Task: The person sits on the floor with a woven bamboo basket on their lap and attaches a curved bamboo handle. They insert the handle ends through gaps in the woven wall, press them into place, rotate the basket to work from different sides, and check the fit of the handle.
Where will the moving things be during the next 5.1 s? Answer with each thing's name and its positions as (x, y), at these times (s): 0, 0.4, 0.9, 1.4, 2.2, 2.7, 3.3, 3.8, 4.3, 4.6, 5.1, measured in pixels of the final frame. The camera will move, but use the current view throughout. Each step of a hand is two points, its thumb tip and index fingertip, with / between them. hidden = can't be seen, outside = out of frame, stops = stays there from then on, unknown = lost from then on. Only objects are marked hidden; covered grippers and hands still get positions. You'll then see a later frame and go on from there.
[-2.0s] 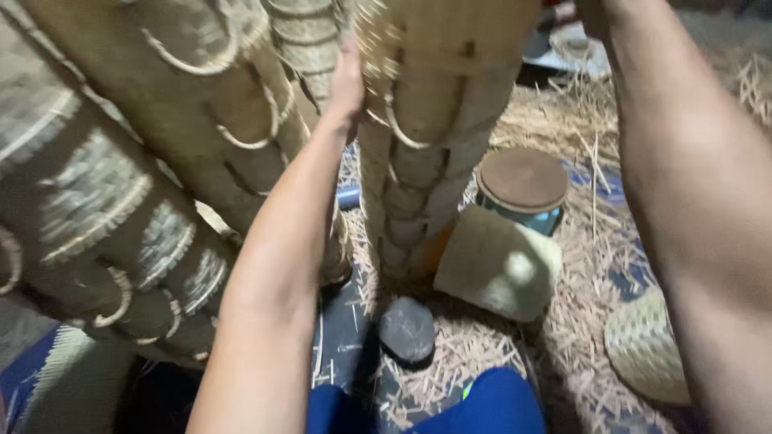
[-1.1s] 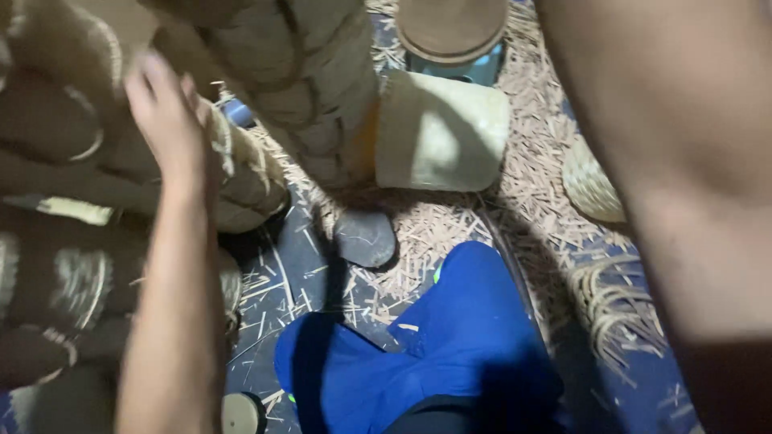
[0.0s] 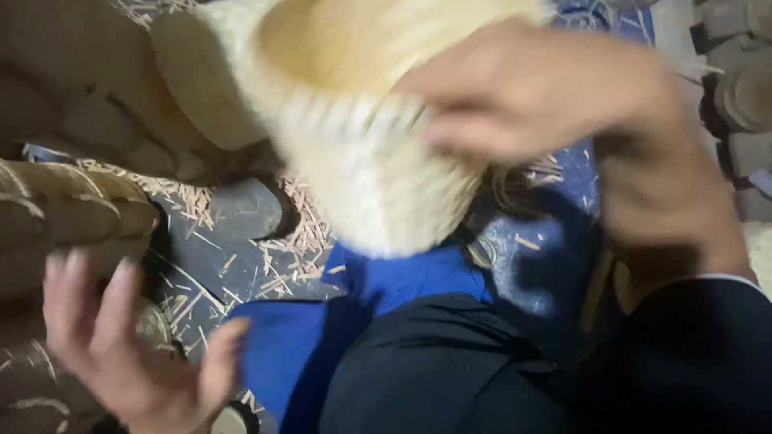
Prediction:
woven bamboo basket: (380, 121) (284, 257) (279, 270) (251, 281) (281, 260) (319, 270) (312, 261) (250, 279) (275, 342) (256, 393) (243, 409)
curved bamboo handle: hidden hidden (536, 138) (596, 131) (528, 154) (400, 132) (406, 130) (510, 99) (363, 188) (239, 262) (214, 270)
left hand: (228, 301)/(122, 269) (185, 309)/(191, 314) (175, 317)/(188, 323) (149, 364)/(173, 338) (171, 310)/(206, 298) (242, 301)/(236, 278) (243, 294)/(253, 285) (154, 325)/(168, 312) (192, 295)/(195, 280) (216, 310)/(207, 284) (223, 324)/(205, 280)
right hand: (433, 138)/(409, 121) (534, 104)/(541, 108) (509, 165)/(529, 154) (579, 158)/(594, 157) (504, 192)/(527, 193) (401, 168)/(385, 133) (403, 154)/(400, 142) (523, 72)/(510, 56) unknown

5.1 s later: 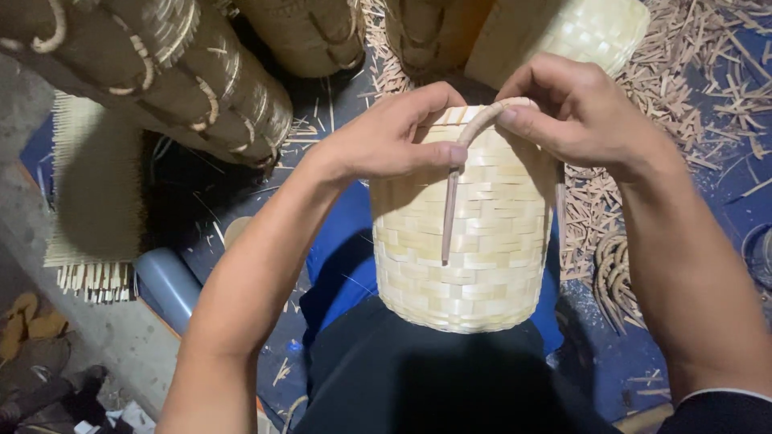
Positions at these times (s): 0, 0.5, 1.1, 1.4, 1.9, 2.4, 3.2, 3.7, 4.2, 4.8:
woven bamboo basket: (461, 223) (464, 220) (484, 213) (477, 214) (476, 216) (475, 218) (479, 212) (483, 214) (476, 212) (479, 221)
curved bamboo handle: (482, 123) (482, 125) (548, 68) (533, 69) (525, 72) (521, 70) (523, 83) (511, 103) (497, 106) (481, 135)
left hand: (464, 160)/(466, 122) (469, 162)/(465, 119) (471, 230)/(469, 198) (480, 226)/(457, 191) (476, 233)/(455, 199) (473, 226)/(452, 197) (483, 233)/(459, 198) (472, 265)/(452, 232) (481, 260)/(449, 222) (462, 238)/(422, 191)
right hand: (506, 117)/(501, 108) (502, 112)/(487, 107) (592, 54)/(564, 71) (572, 55)/(546, 65) (563, 60)/(541, 73) (562, 58)/(543, 71) (552, 74)/(545, 72) (535, 90)/(522, 85) (519, 96)/(512, 101) (503, 122)/(500, 113)

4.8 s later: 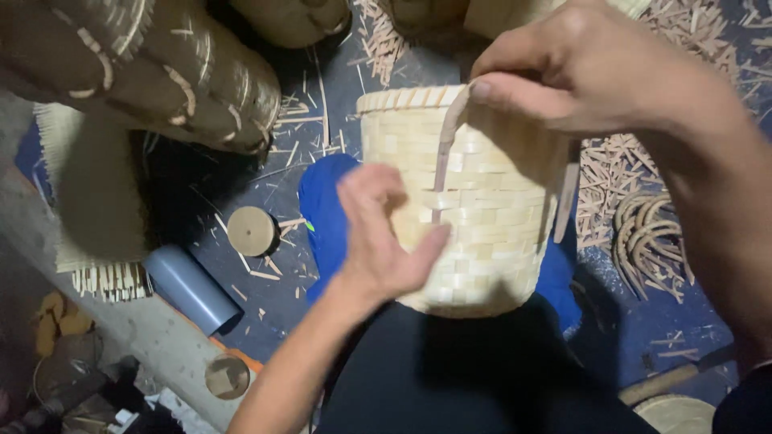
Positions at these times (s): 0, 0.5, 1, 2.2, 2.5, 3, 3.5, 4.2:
woven bamboo basket: (466, 203) (476, 204) (445, 195) (452, 190) (451, 188) (452, 187) (445, 190) (455, 191)
curved bamboo handle: (461, 106) (458, 101) (455, 76) (456, 74) (455, 72) (454, 67) (436, 59) (437, 76)
left hand: (448, 223)/(401, 176) (441, 85)/(456, 75) (415, 95)/(397, 94) (424, 68)/(439, 65) (426, 67)/(442, 66) (425, 65)/(440, 63) (386, 43)/(433, 62) (391, 63)/(443, 75)
right hand: (484, 90)/(481, 78) (476, 94)/(484, 87) (512, 129)/(486, 48) (481, 166)/(470, 60) (479, 165)/(473, 62) (487, 157)/(471, 56) (451, 79)/(471, 66) (455, 95)/(467, 85)

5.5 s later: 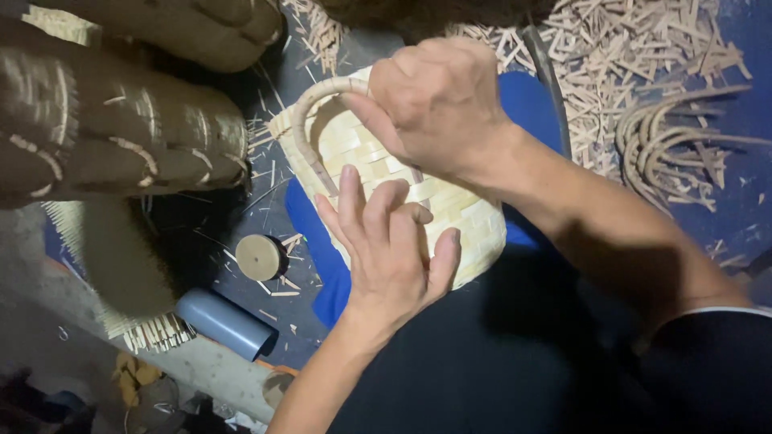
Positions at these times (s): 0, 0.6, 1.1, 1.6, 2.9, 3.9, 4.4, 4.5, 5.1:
woven bamboo basket: (404, 181) (389, 192) (383, 230) (421, 164) (389, 236) (445, 184) (445, 181) (445, 181) (435, 180)
curved bamboo handle: (332, 92) (348, 96) (369, 181) (350, 87) (352, 129) (348, 225) (336, 222) (341, 222) (360, 219)
left hand: (451, 230)/(420, 213) (316, 140)/(301, 99) (323, 121)/(326, 120) (279, 143)/(304, 138) (337, 152)/(318, 111) (369, 231)/(351, 210) (348, 226)/(338, 203) (352, 226)/(342, 207) (356, 227)/(352, 208)
right hand: (356, 101)/(400, 102) (375, 117)/(404, 83) (368, 150)/(368, 137) (463, 12)/outside (384, 129)/(354, 90) (476, 154)/(449, 81) (473, 141)/(442, 83) (474, 139)/(441, 82) (446, 143)/(402, 93)

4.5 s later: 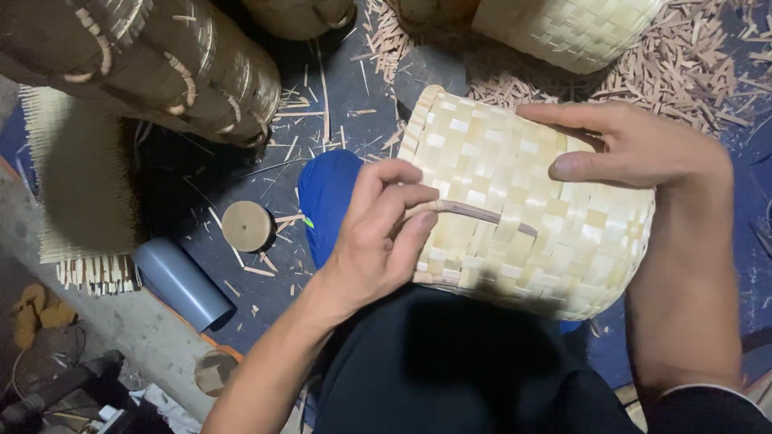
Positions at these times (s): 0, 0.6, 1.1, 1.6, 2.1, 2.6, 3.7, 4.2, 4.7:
woven bamboo basket: (523, 203) (513, 199) (499, 191) (494, 188) (493, 195) (496, 197) (492, 184) (497, 202) (453, 137)
curved bamboo handle: (422, 209) (439, 212) (399, 177) (389, 176) (390, 195) (400, 190) (384, 172) (390, 207) (368, 256)
left hand: (430, 217)/(430, 194) (430, 219)/(435, 199) (425, 257)/(426, 200) (435, 247)/(420, 207) (436, 260)/(423, 200) (434, 263)/(385, 181) (431, 242)/(410, 223) (409, 255)/(370, 180) (308, 229)/(322, 164)
right hand: (550, 174)/(528, 112) (524, 168)/(491, 109) (512, 129)/(482, 103) (506, 125)/(480, 102) (509, 141)/(481, 106) (510, 140)/(482, 109) (498, 109)/(480, 97) (537, 144)/(505, 110) (563, 133)/(539, 103)

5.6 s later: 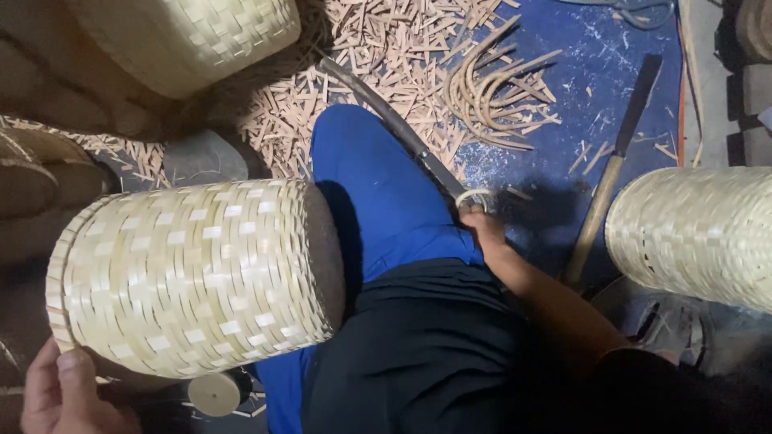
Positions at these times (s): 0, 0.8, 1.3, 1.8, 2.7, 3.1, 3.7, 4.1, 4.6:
woven bamboo basket: (193, 277) (258, 238) (134, 286) (123, 285) (252, 256) (274, 265) (285, 262) (277, 265) (217, 312)
curved bamboo handle: (475, 198) (387, 131) (482, 125) (460, 208) (324, 160) (348, 178) (374, 194) (378, 191) (446, 108)
left hand: (66, 354)/(63, 328) (110, 291)/(135, 267) (129, 366)/(127, 340) (87, 413)/(97, 372) (139, 306)/(144, 281) (149, 295)/(143, 273) (158, 277)/(166, 277) (138, 284)/(158, 276) (101, 320)/(103, 325)
right hand: (466, 214)/(464, 211) (380, 162)/(374, 145) (457, 172)/(468, 146) (453, 235)/(446, 227) (310, 222)/(323, 176) (335, 244)/(327, 171) (361, 255)/(352, 188) (371, 257)/(360, 192) (445, 113)/(448, 79)

